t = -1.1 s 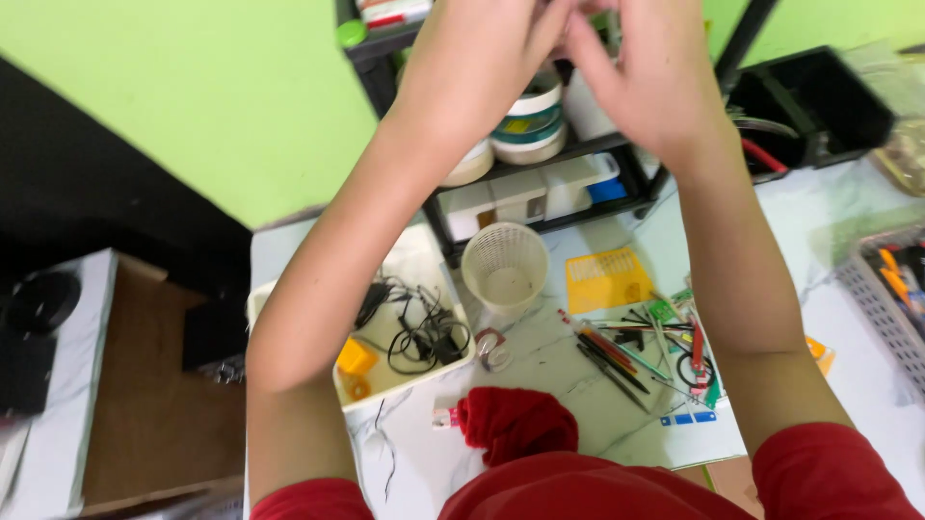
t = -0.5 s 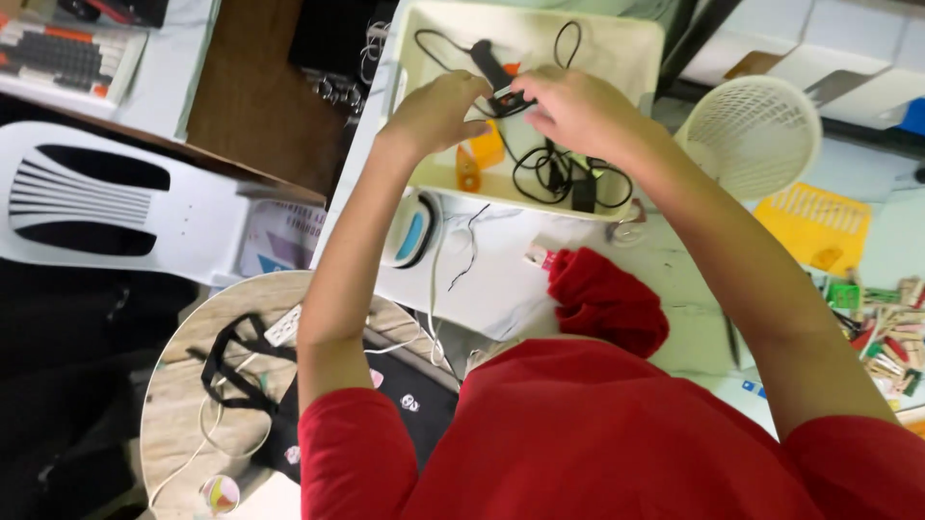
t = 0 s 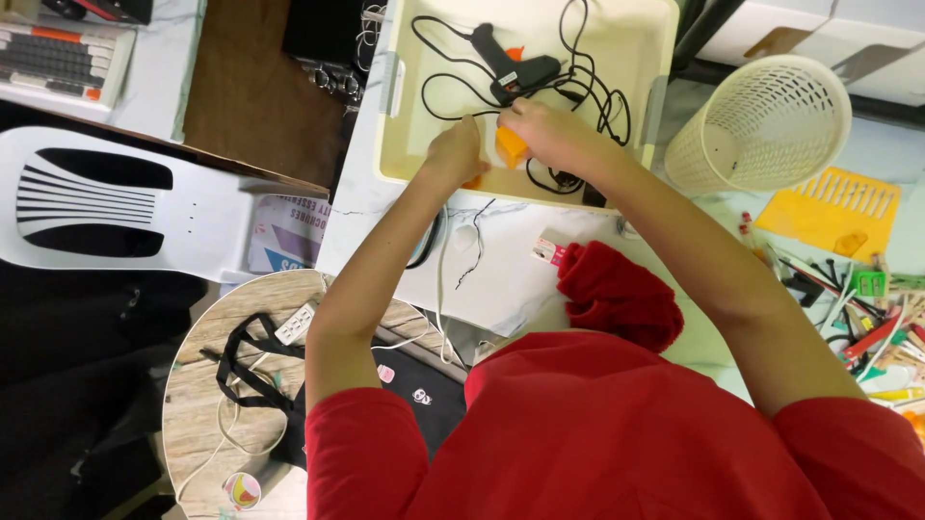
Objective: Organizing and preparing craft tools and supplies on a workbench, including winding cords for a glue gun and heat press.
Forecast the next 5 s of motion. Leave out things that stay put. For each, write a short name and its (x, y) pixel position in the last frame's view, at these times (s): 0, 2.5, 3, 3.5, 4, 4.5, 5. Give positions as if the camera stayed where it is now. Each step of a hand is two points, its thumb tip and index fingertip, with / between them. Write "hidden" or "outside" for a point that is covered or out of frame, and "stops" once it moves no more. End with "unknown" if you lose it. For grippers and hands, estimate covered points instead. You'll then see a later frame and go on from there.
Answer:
black power adapter: (594, 194) (594, 194) (594, 194) (594, 194) (594, 194) (594, 194) (591, 167)

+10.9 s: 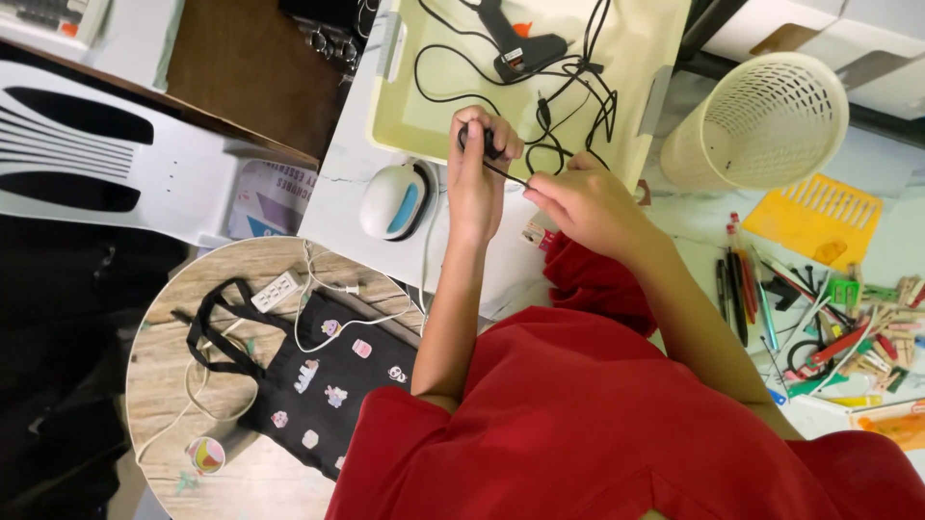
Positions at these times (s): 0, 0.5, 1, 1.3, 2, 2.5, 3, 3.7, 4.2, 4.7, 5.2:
left hand: (473, 122)/(485, 127) (568, 202)/(567, 202) (493, 165)/(511, 180) (549, 179)/(544, 160) (538, 161)/(551, 157) (509, 145)/(530, 149) (487, 145)/(504, 169) (545, 175)/(536, 170) (501, 131)/(517, 134) (451, 119)/(478, 151) (546, 162)/(544, 157)
right hand: (529, 198)/(540, 193) (560, 182)/(581, 177) (561, 158)/(583, 155) (555, 148)/(578, 148) (554, 163)/(564, 155) (540, 190)/(552, 185) (529, 204)/(536, 191) (570, 152)/(576, 139) (531, 169)/(536, 161) (532, 172)/(540, 166) (553, 157)/(560, 147)

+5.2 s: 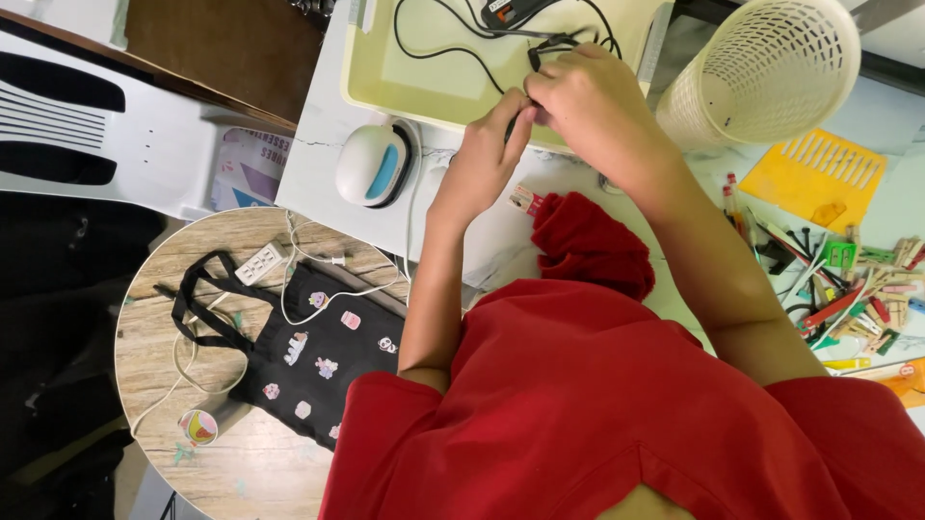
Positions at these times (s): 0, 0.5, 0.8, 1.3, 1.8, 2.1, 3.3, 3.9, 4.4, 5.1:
black hot glue gun with cord: (512, 12) (512, 12) (512, 12) (512, 12) (512, 12) (512, 12) (512, 12) (512, 12) (512, 12) outside
left hand: (532, 115)/(530, 111) (494, 80)/(476, 79) (442, 43)/(441, 52) (434, 103)/(454, 103) (476, 119)/(499, 75) (507, 115)/(500, 97) (428, 37)/(468, 62) (481, 82)/(496, 121) (536, 96)/(523, 93) (449, 56)/(420, 42)
right hand: (540, 111)/(547, 99) (506, 97)/(527, 85) (483, 133)/(491, 123) (505, 93)/(532, 98) (525, 82)/(553, 101) (499, 116)/(531, 129) (507, 169)/(523, 165) (527, 104)/(544, 88) (546, 93)/(544, 83) (509, 95)/(529, 91)

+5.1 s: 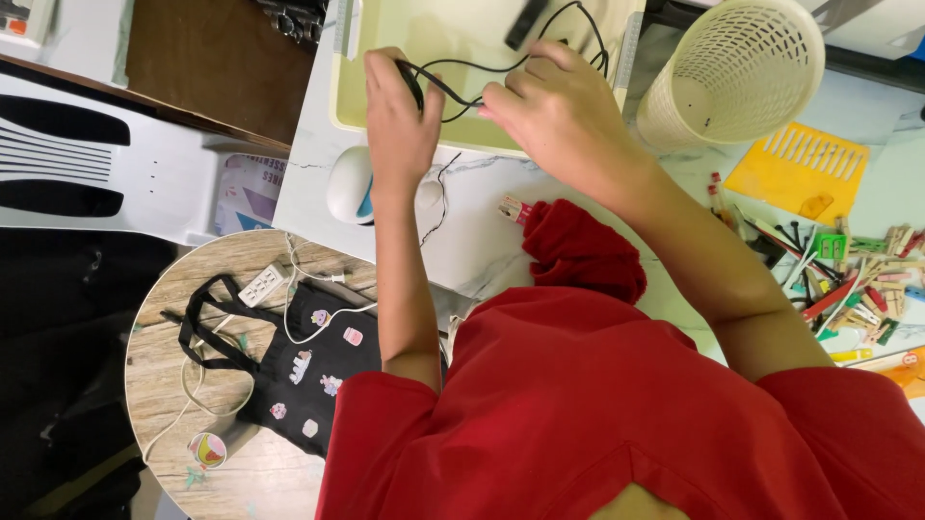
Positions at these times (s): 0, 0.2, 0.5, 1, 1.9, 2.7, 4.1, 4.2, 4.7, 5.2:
black hot glue gun with cord: (528, 22) (548, 44) (548, 39) (548, 39) (548, 39) (542, 108) (544, 112) (549, 90) (517, 124) (502, 56)
left hand: (434, 77)/(405, 66) (397, 59)/(397, 54) (377, 43)/(383, 48) (443, 92)/(465, 91) (509, 128)/(485, 94) (503, 111)/(472, 88) (456, 89)/(465, 101) (470, 106)/(474, 116) (488, 131)/(483, 130) (516, 114)/(482, 73)
right hand: (491, 112)/(510, 108) (479, 140)/(495, 135) (473, 164)/(493, 157) (492, 93)/(518, 86) (490, 89)/(516, 80) (492, 156)/(485, 122) (485, 145)/(485, 112) (493, 153)/(495, 127) (519, 152)/(506, 121) (511, 92)/(495, 54)

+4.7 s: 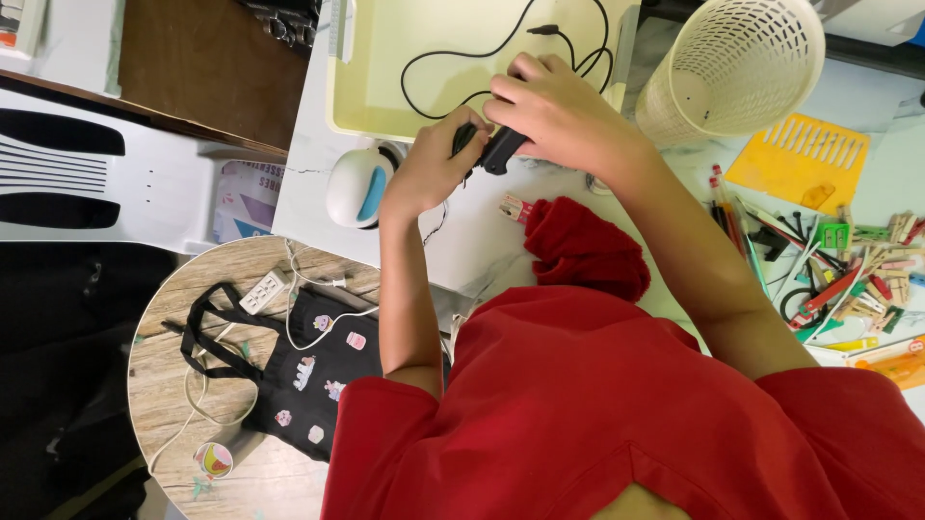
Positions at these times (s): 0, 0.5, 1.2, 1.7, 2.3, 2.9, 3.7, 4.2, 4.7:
black hot glue gun with cord: (513, 127) (495, 61) (492, 39) (594, 101) (777, 161) outside outside hidden hidden
left hand: (484, 134)/(480, 134) (512, 117)/(477, 77) (531, 74)/(532, 46) (648, 158)/(646, 131) (755, 215)/(777, 182) outside outside outside outside
right hand: (516, 155)/(502, 124) (506, 96)/(490, 59) (551, 77)/(560, 36) (645, 147)/(609, 116) (737, 232)/(738, 180) outside outside unknown

